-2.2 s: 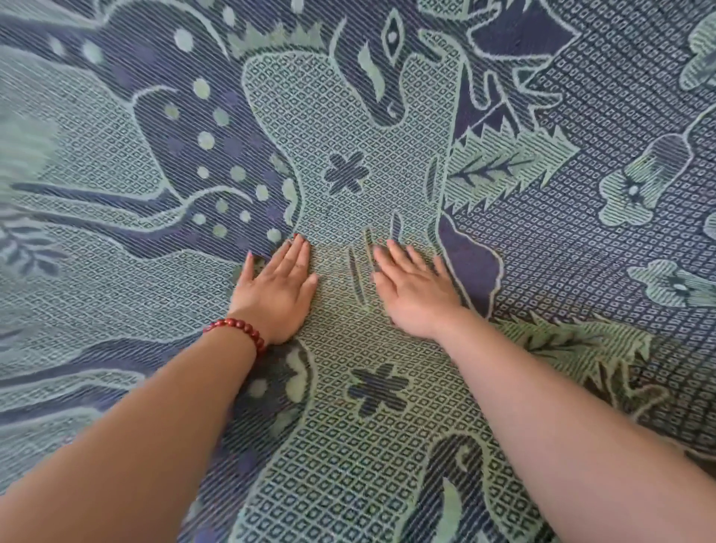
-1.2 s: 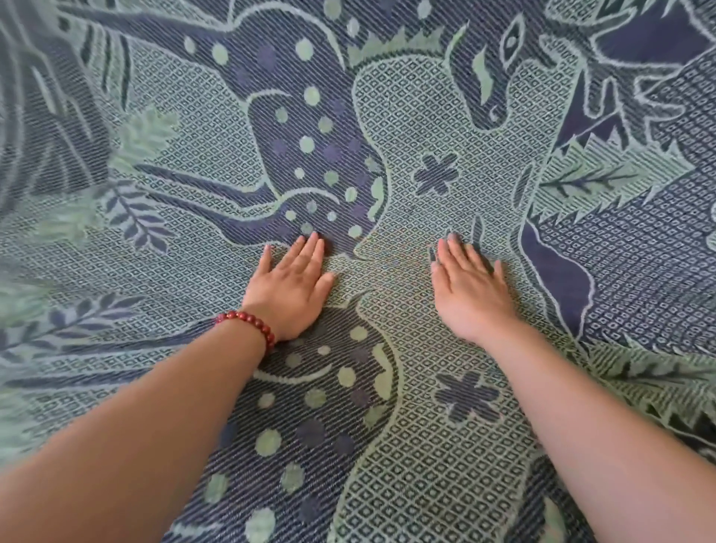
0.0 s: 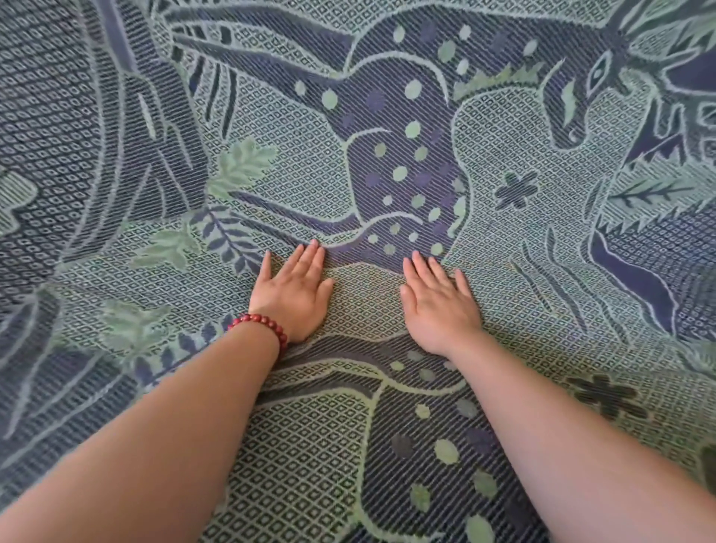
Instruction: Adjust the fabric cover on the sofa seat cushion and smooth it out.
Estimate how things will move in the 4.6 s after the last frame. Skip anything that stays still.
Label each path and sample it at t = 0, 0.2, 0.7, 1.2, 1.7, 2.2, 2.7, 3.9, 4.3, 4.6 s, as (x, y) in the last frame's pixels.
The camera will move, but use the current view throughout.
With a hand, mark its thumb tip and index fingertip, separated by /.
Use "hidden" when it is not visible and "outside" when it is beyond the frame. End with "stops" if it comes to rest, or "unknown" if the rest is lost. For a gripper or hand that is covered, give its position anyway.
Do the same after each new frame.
green and navy deer-patterned fabric cover: (369, 286) (367, 284) (321, 270) (260, 263) (242, 253) (207, 220) (184, 227) (159, 271) (115, 290) (63, 325)
left hand: (334, 275)/(323, 241) (330, 265)/(317, 232) (282, 253)/(269, 222) (231, 259)/(216, 227) (226, 259)/(214, 225) (194, 260)/(192, 229) (135, 264)/(136, 229) (105, 331)/(114, 291) (75, 350)/(88, 304) outside
right hand: (403, 283)/(407, 254) (393, 273)/(403, 245) (339, 273)/(344, 243) (264, 268)/(273, 240) (251, 263)/(268, 233) (200, 262)/(215, 230) (145, 265)/(169, 235) (124, 318)/(151, 280) (83, 348)/(119, 303) outside/(44, 351)

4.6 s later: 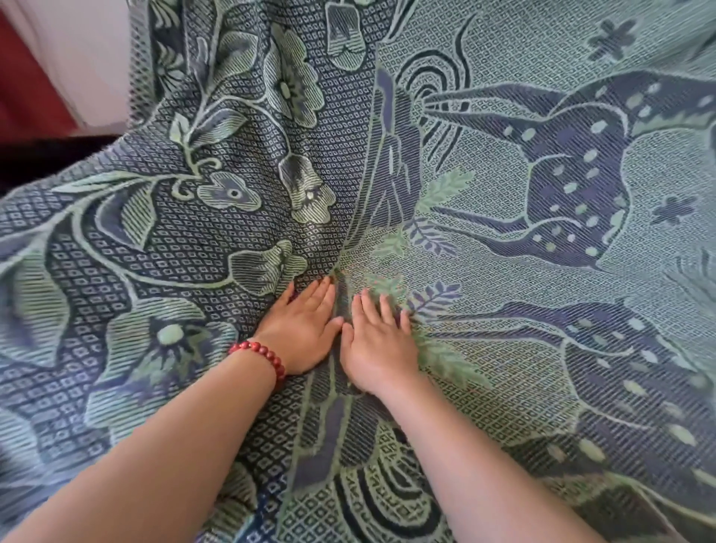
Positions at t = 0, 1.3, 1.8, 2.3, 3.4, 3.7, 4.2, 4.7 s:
green and navy deer-patterned fabric cover: (380, 274) (400, 260) (430, 295) (475, 327) outside outside outside outside
left hand: (341, 315)/(333, 280) (322, 277)/(314, 251) (387, 359)/(381, 309) (477, 443)/(447, 356) outside outside/(706, 439) outside outside
right hand: (346, 320)/(359, 290) (320, 328)/(335, 293) (391, 362)/(403, 326) (467, 414)/(480, 367) (674, 480)/(664, 409) (712, 505)/(693, 430) outside outside

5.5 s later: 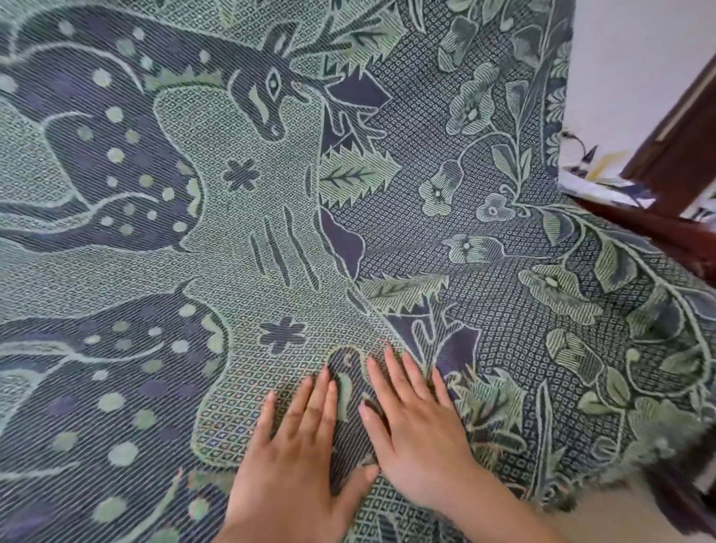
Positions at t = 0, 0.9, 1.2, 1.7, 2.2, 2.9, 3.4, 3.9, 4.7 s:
green and navy deer-patterned fabric cover: (313, 263) (409, 291) (413, 304) (437, 317) (450, 327) (460, 321) (423, 307) (430, 313) (501, 309)
left hand: (372, 456)/(326, 404) (506, 427)/(445, 346) (497, 426)/(444, 348) (520, 429)/(456, 345) (532, 379)/(486, 332) (550, 387)/(500, 334) (549, 390)/(500, 337) (554, 389)/(505, 335) (594, 396)/(534, 334)
right hand: (361, 400)/(367, 348) (447, 353)/(448, 309) (470, 360)/(461, 323) (512, 376)/(501, 332) (525, 377)/(505, 340) (604, 428)/(606, 442) (588, 356)/(614, 358) (591, 353)/(602, 371) (620, 375)/(631, 402)

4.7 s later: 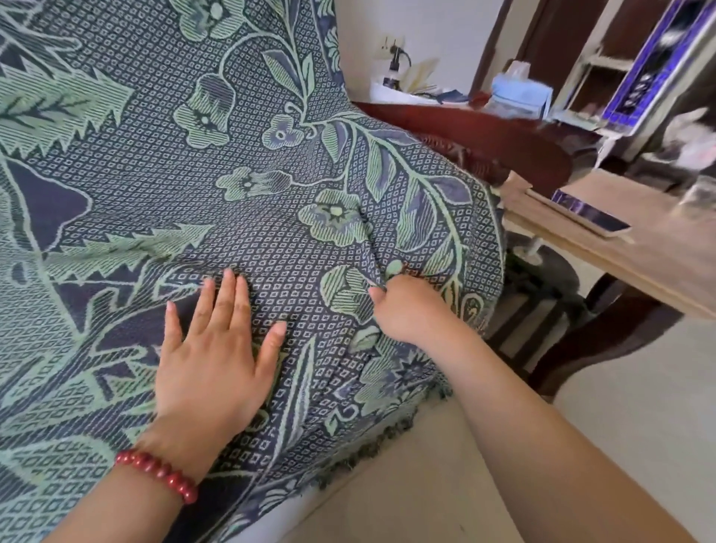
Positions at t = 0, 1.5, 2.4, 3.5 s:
green and navy deer-patterned fabric cover: (218, 241) (183, 244) (154, 203) outside
left hand: (281, 318)/(239, 261) (330, 325)/(292, 263) (304, 310)/(267, 294) (151, 359)/(127, 287)
right hand: (373, 285)/(391, 312) (304, 248)/(294, 234) (338, 206)/(336, 188) (137, 330)/(109, 283)

